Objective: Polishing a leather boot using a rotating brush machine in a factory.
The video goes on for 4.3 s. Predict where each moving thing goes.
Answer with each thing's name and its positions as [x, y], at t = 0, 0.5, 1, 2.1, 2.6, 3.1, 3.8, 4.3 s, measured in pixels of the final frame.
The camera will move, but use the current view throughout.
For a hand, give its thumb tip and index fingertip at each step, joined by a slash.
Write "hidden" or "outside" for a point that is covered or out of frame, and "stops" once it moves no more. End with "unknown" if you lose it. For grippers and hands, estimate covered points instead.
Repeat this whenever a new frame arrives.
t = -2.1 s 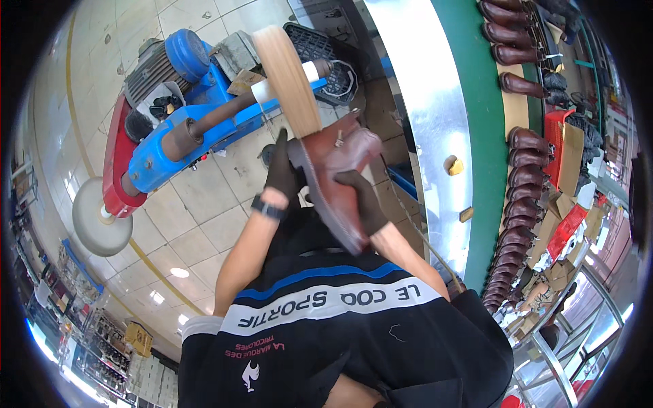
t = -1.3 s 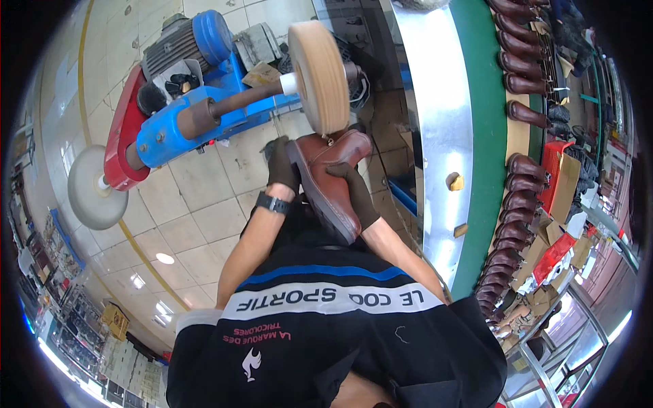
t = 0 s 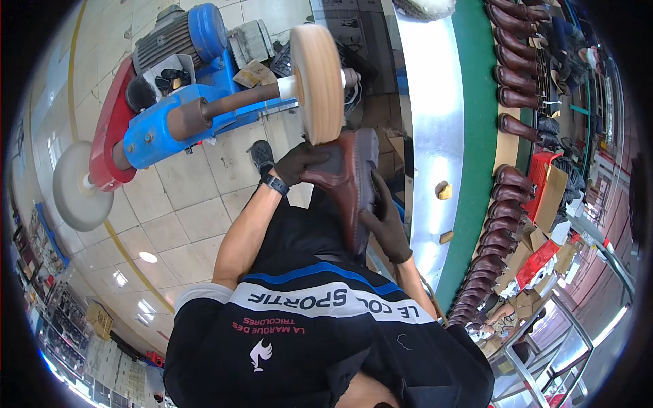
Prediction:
brown leather ankle boot: [345, 184] [339, 183] [318, 163] [331, 180] [469, 249] [402, 244] [338, 193] [315, 205]
left hand: [324, 155]/[334, 142] [321, 159]/[332, 147] [294, 143]/[304, 132] [296, 180]/[295, 168] [324, 220]/[341, 233] [339, 149]/[354, 144] [295, 105]/[326, 115] [299, 130]/[322, 131]
right hand: [360, 208]/[368, 179] [354, 202]/[370, 168] [343, 143]/[328, 141] [365, 173]/[352, 159] [414, 211]/[406, 176] [398, 260]/[387, 226] [342, 187]/[336, 174] [332, 221]/[334, 177]

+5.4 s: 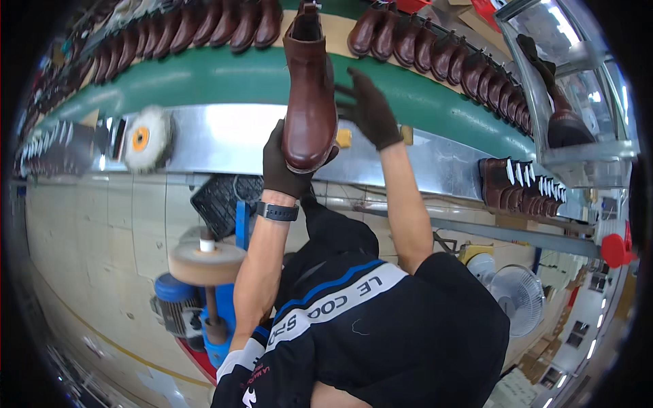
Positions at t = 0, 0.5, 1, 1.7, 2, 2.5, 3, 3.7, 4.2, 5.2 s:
brown leather ankle boot: [309, 97] [328, 21] [327, 27] stops
brown leather ankle boot: [291, 28] [291, 28] [291, 28] [291, 28] [291, 28] [291, 28] [298, 32] [255, 131] [210, 234] [237, 357]
yellow polishing wax block: [344, 138] [344, 138] [344, 138] [344, 138] [344, 138] [344, 138] [344, 138] [333, 147] [326, 153] [255, 242]
left hand: [311, 142]/[306, 118] [269, 164]/[270, 164] [262, 182]/[211, 179] [258, 183]/[206, 177] [257, 185]/[205, 178] [256, 186]/[205, 178] [261, 183]/[210, 178] [246, 164]/[263, 146] [240, 237]/[226, 213] [249, 369]/[239, 354]
right hand: [342, 89]/[341, 77] [319, 37]/[338, 34] [318, 128]/[323, 113] [331, 127]/[333, 118] [332, 127]/[334, 118] [331, 126]/[333, 117] [285, 37]/[315, 32] [282, 152]/[280, 138] [323, 162]/[321, 134] [255, 231]/[252, 227]

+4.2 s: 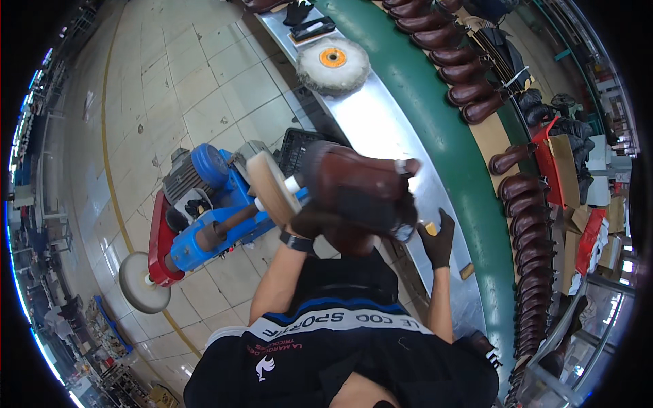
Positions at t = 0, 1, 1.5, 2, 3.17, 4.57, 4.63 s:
brown leather ankle boot: [357, 199] [207, 277] [200, 276] [203, 272] [317, 283] [273, 255] [274, 250]
yellow polishing wax block: [431, 228] [318, 217] [315, 219] [333, 214] [425, 226] stops
left hand: [343, 213]/[350, 186] [201, 284]/[203, 263] [199, 279]/[200, 257] [201, 276]/[205, 254] [308, 248]/[316, 239] [299, 231]/[322, 228] [302, 232]/[325, 228]
right hand: [420, 230]/[440, 214] [325, 208]/[326, 203] [328, 202]/[324, 210] [352, 205]/[342, 207] [373, 301]/[365, 282] [317, 279]/[304, 246] [317, 265]/[306, 236]

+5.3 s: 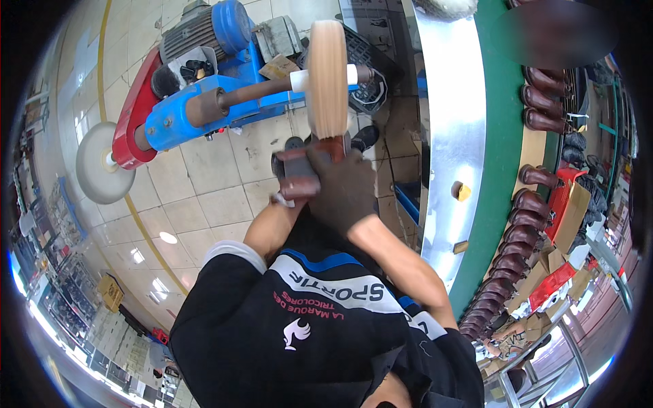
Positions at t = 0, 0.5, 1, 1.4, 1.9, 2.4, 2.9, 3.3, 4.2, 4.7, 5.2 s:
brown leather ankle boot: [311, 168] [364, 182] [342, 172] [330, 151] [340, 157] [322, 164] [353, 162] [349, 153] [327, 151] [333, 156] [349, 151]
left hand: [320, 148]/[346, 145] [348, 139]/[341, 122] [328, 126]/[333, 113] [311, 112]/[327, 109] [332, 129]/[335, 120] [323, 120]/[344, 115] [322, 123]/[321, 118] [323, 140]/[320, 125] [275, 124]/[273, 128] [334, 118]/[309, 104] [384, 220]/[396, 208]
right hand: [316, 193]/[318, 149] [358, 206]/[365, 183] [337, 186]/[338, 174] [320, 184]/[343, 146] [337, 181]/[355, 145] [330, 181]/[348, 150] [357, 175]/[353, 167] [356, 155]/[339, 152] [362, 145]/[351, 149] [360, 168]/[341, 167] [371, 154]/[348, 148]

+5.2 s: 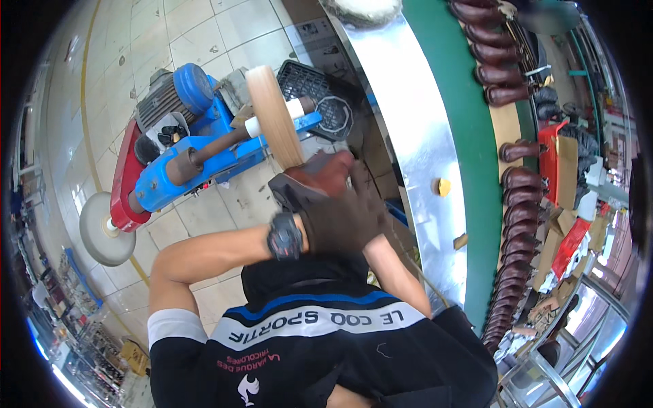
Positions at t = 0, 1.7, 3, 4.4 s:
brown leather ankle boot: [318, 178] [321, 207] [315, 209] [347, 196]
left hand: [366, 236]/[374, 221] [295, 183]/[304, 180] [278, 180]/[281, 169] [326, 182]/[332, 174]
right hand: [341, 176]/[320, 175] [316, 206]/[310, 202] [308, 221]/[305, 212] [366, 207]/[375, 170]

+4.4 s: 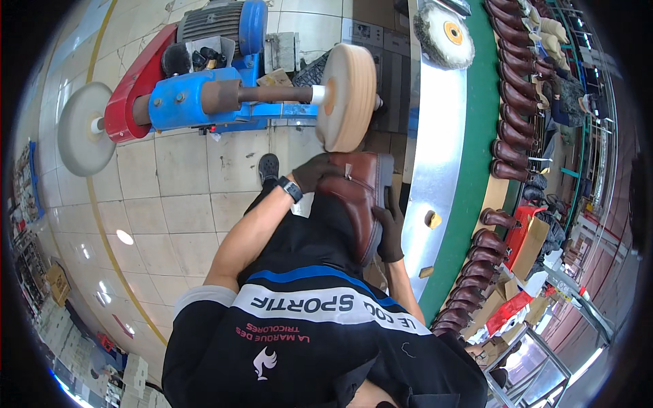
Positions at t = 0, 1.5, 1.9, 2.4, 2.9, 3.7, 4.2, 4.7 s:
brown leather ankle boot: [357, 196] [319, 187] [322, 168] [312, 164] [314, 162] [489, 194] [490, 201] [485, 201]
left hand: [342, 175]/[349, 171] [282, 118]/[321, 148] [293, 107]/[317, 144] [293, 116]/[306, 139] [294, 155]/[303, 137] [467, 144]/[459, 142] [375, 147]/[368, 144] [350, 155]/[348, 144]
right hand: [375, 211]/[389, 183] [350, 172]/[338, 170] [352, 149]/[338, 151] [335, 152]/[319, 154] [318, 176]/[320, 165] [474, 202]/[471, 199] [470, 184]/[464, 190] [470, 196]/[461, 207]

